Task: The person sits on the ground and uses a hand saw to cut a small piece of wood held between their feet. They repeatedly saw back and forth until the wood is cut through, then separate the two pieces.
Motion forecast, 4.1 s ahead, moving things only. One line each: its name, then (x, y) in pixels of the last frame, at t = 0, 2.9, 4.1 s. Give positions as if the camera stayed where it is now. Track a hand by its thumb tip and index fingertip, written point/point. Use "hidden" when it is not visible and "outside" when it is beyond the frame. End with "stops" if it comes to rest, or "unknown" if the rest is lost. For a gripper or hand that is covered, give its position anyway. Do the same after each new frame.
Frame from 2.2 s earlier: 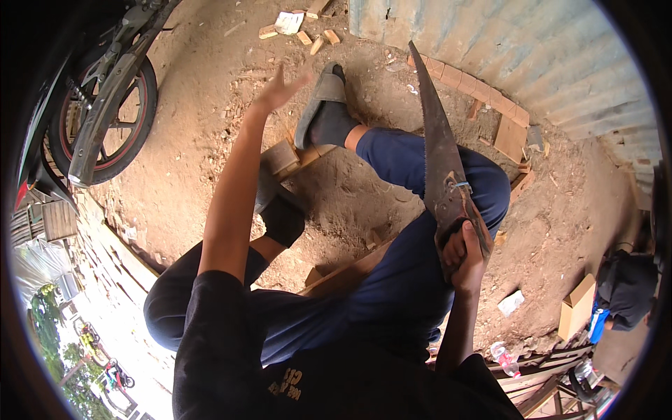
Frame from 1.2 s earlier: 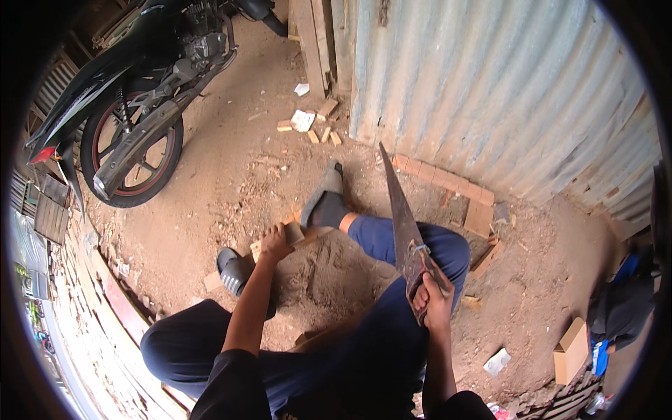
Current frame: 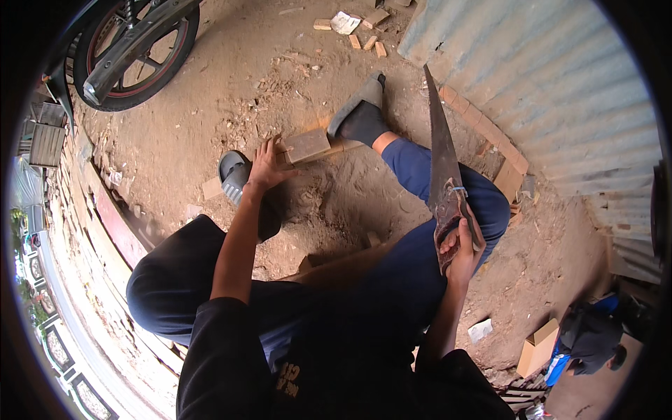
hand saw: (446, 173) (431, 178) (421, 180)
right hand: (464, 219)/(462, 203) (446, 215)/(450, 199) (437, 213)/(442, 195)

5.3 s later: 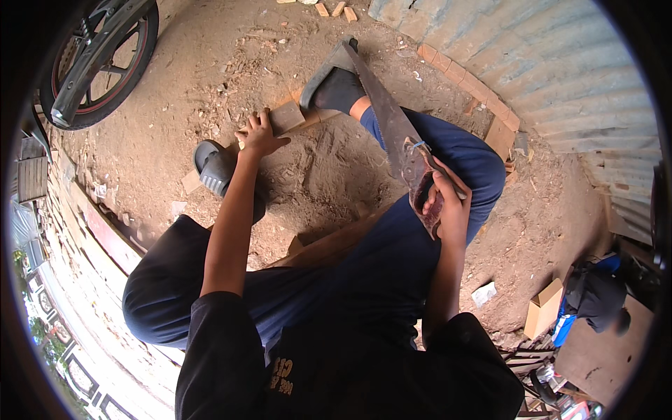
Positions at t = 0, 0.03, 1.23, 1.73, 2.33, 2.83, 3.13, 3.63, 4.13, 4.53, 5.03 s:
hand saw: (403, 145) (403, 145) (401, 143) (400, 151) (394, 160) (402, 152) (401, 143) (398, 144) (397, 144) (395, 152) (393, 162)
right hand: (434, 172)/(431, 158) (436, 172)/(432, 159) (446, 171)/(435, 180) (443, 178)/(431, 169) (440, 191)/(426, 179) (445, 188)/(432, 175) (444, 174)/(430, 165) (439, 169)/(426, 159) (440, 171)/(428, 173) (441, 180)/(426, 171) (440, 191)/(425, 186)

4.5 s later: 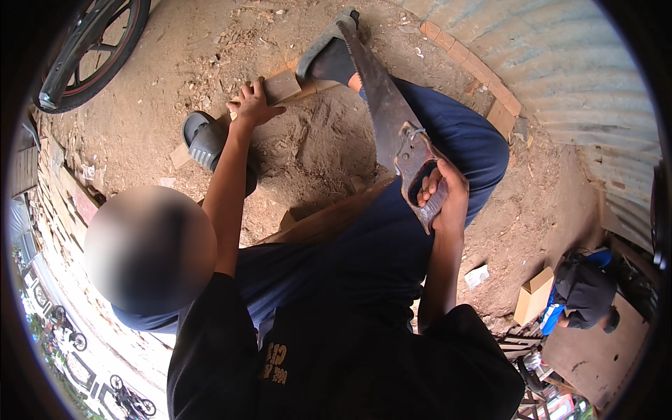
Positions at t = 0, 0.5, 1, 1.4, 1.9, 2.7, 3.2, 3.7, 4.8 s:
hand saw: (397, 128) (395, 139) (384, 142) (352, 155) (368, 191) (348, 161) (365, 141) (405, 104) (393, 104)
short pale wood piece with marked lines: (235, 109) (235, 109) (235, 109) (235, 109) (235, 109) (235, 109) (235, 109) (279, 139) (270, 112)
right hand: (444, 160)/(427, 150) (444, 171)/(427, 165) (427, 182)/(419, 162) (391, 194)/(389, 169) (414, 248)/(413, 218) (390, 202)/(387, 176) (411, 186)/(407, 164) (444, 136)/(436, 117) (427, 134)/(423, 117)

